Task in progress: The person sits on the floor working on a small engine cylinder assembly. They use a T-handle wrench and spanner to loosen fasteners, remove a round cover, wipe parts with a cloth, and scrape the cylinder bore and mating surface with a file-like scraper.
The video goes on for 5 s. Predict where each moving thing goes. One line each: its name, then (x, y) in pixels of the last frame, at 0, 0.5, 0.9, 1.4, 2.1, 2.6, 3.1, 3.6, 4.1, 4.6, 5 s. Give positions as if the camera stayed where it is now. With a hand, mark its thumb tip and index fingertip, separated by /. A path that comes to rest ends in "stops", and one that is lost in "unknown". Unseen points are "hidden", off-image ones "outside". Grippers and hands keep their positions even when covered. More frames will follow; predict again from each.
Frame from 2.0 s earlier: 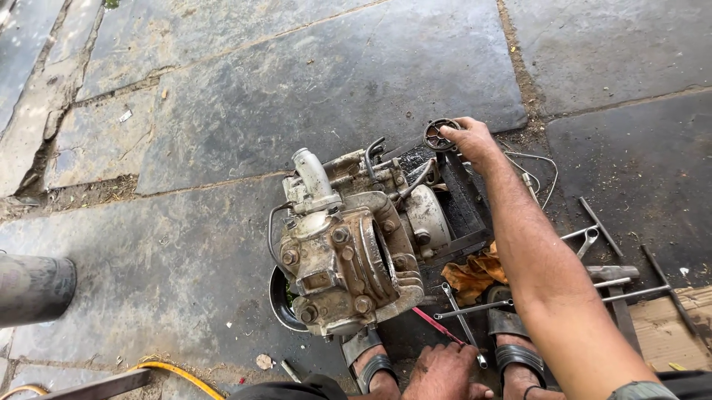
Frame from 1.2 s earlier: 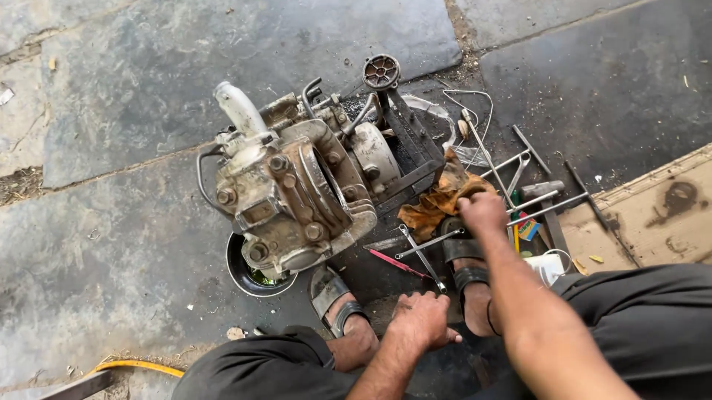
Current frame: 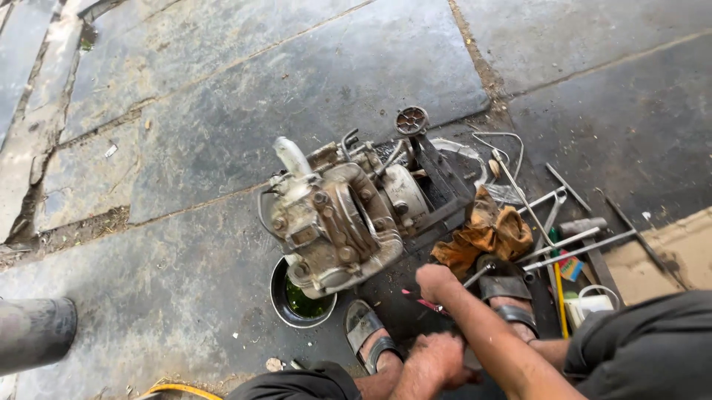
long flat metal scraper blade: (417, 297) (420, 313) (428, 328) (445, 328) (485, 236) (463, 323) (427, 332) (449, 330) (432, 303) (468, 283) (494, 213)
dirty orange cloth: (485, 237) (485, 237) (485, 237) (485, 237) (451, 251) (426, 276) (404, 300) (422, 314) (387, 322) (412, 346) outside
left hand: (478, 385)/(458, 346) (413, 311)/(395, 315) (380, 293)/(382, 300) (401, 297)/(391, 290) (421, 303)/(412, 291) (409, 278)/(417, 275) (416, 288)/(425, 290) (392, 288)/(407, 292) (359, 297)/(375, 294) (377, 313)/(393, 308) outside/(400, 375)
right hand: (424, 285)/(424, 283) (404, 303)/(397, 297) (409, 315)/(410, 311) (415, 309)/(412, 308) (478, 245)/(495, 226) (442, 269)/(449, 273) (435, 316)/(427, 300) (454, 317)/(457, 312) (406, 331)/(434, 335) (411, 312)/(411, 313) (414, 213)/(412, 204)

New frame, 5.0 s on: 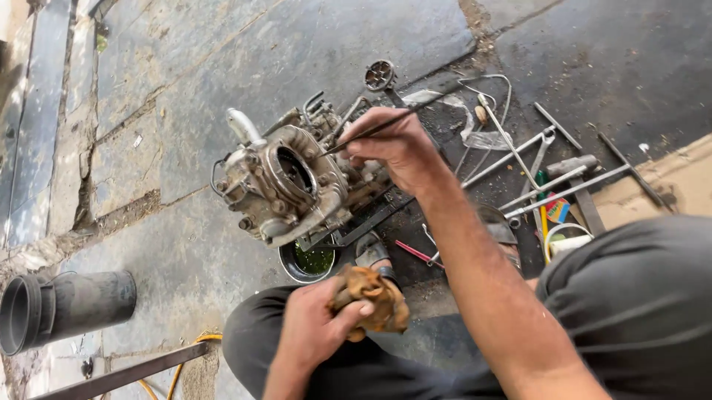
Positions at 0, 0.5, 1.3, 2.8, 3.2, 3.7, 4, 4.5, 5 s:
long flat metal scraper blade: (395, 118) (343, 85) (363, 104) (362, 113) (363, 116) (371, 109) (369, 110) (367, 115) (364, 114)
dirty orange cloth: (373, 300) (295, 247) (293, 253) (285, 241) stops
left hand: (370, 302)/(368, 283) (284, 263)/(278, 255) (261, 259)/(260, 255) (252, 236)/(247, 229) (251, 236)/(246, 227) (253, 236)/(247, 227) stops
right hand: (353, 139)/(351, 131) (300, 138)/(296, 128) (311, 138)/(310, 126) (302, 140)/(301, 135) (300, 142)/(299, 137) (315, 145)/(308, 140) (311, 148)/(302, 143) (304, 146)/(298, 141) (306, 151)/(300, 144)

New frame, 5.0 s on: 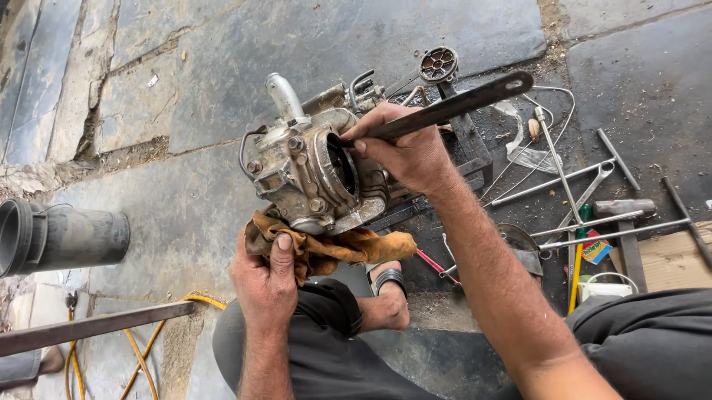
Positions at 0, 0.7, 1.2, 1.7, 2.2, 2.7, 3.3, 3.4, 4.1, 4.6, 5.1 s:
long flat metal scraper blade: (437, 112) (432, 126) (434, 114) (445, 94) (429, 100) (414, 104) (453, 88) (432, 92) (429, 66) (411, 75) (409, 78)
left hand: (286, 235)/(276, 220) (283, 234)/(274, 215) (286, 235)/(276, 215) (287, 235)/(274, 216) (286, 230)/(273, 211) (286, 225)/(272, 206) stops
right hand: (358, 142)/(354, 134) (348, 151)/(345, 136) (353, 147)/(351, 133) (366, 140)/(362, 130) (368, 150)/(367, 143) (368, 147)/(370, 144) (375, 134)/(369, 122) (359, 143)/(356, 124) (359, 89)/(356, 117) (358, 87)/(345, 126) (349, 136)/(350, 146)

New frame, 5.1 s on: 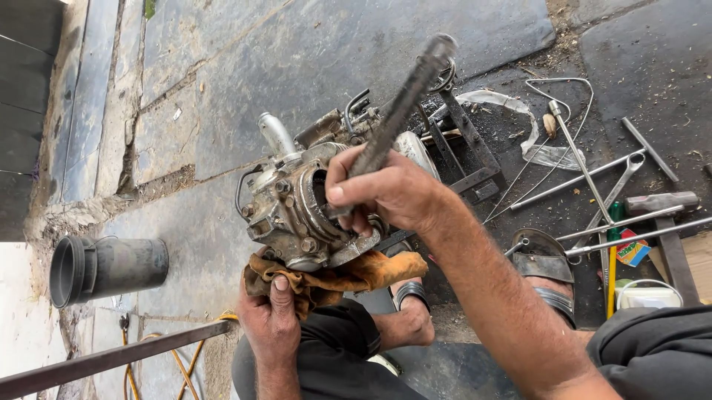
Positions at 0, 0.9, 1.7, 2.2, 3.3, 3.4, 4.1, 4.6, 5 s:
long flat metal scraper blade: (392, 124) (424, 129) (450, 182) (445, 191) (415, 150) (414, 130) (430, 141) (433, 168) (443, 181)
dirty orange cloth: (323, 280) (313, 286) (314, 305) (317, 306) (309, 306) (311, 301) (309, 301) (310, 306) (311, 307)
left hand: (281, 274)/(274, 250) (279, 279)/(269, 256) (294, 295)/(261, 257) (298, 297)/(262, 258) (299, 301)/(262, 264) (302, 300)/(265, 262) stops
right hand: (337, 189)/(340, 196) (338, 190)/(335, 181) (353, 223)/(359, 223) (362, 238)/(353, 232) (337, 208)/(336, 206) (339, 205)/(335, 199) (352, 206)/(344, 198) (367, 232)/(358, 219) (371, 237)/(360, 226)

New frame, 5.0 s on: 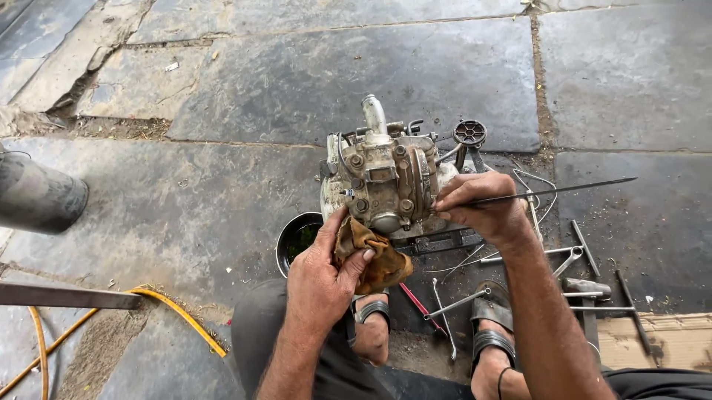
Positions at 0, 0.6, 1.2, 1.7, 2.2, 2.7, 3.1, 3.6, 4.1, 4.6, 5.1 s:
long flat metal scraper blade: (534, 193) (540, 184) (560, 206) (538, 214) (543, 209) (545, 181) (562, 175) (575, 179) (521, 177) (516, 155) (563, 184)
dirty orange cloth: (373, 257) (371, 256) (366, 256) (362, 255) (363, 259) (361, 258) (362, 259) (359, 258) (360, 261) (362, 259) (360, 266)
right hand: (442, 220)/(441, 206) (437, 209)/(441, 202) (450, 204)/(450, 200) (446, 212)/(448, 209) (447, 219)/(449, 205) (440, 210)/(452, 202) (447, 211)/(456, 200) (464, 193)/(473, 187) (441, 204)/(446, 201) (439, 198)/(444, 203) (463, 199)/(466, 200)

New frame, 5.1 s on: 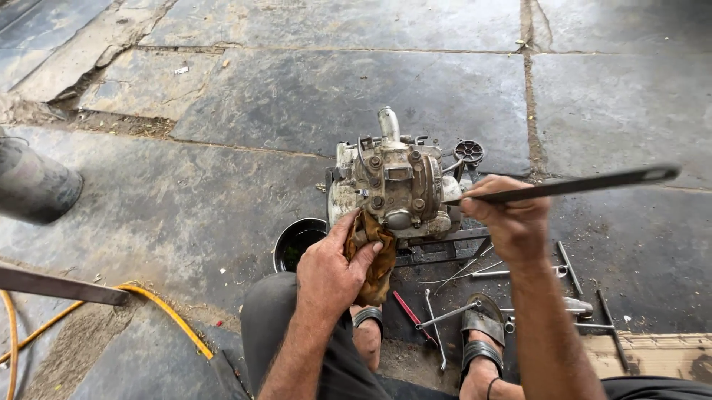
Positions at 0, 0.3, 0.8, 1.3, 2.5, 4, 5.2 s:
long flat metal scraper blade: (562, 188) (570, 154) (534, 127) (546, 134) (544, 170) (538, 213) (535, 214)
right hand: (472, 197)/(474, 199) (487, 174)/(486, 176) (462, 157)/(458, 155) (467, 159)/(460, 159) (465, 191)/(465, 183) (461, 216)/(462, 205) (451, 221)/(451, 209)

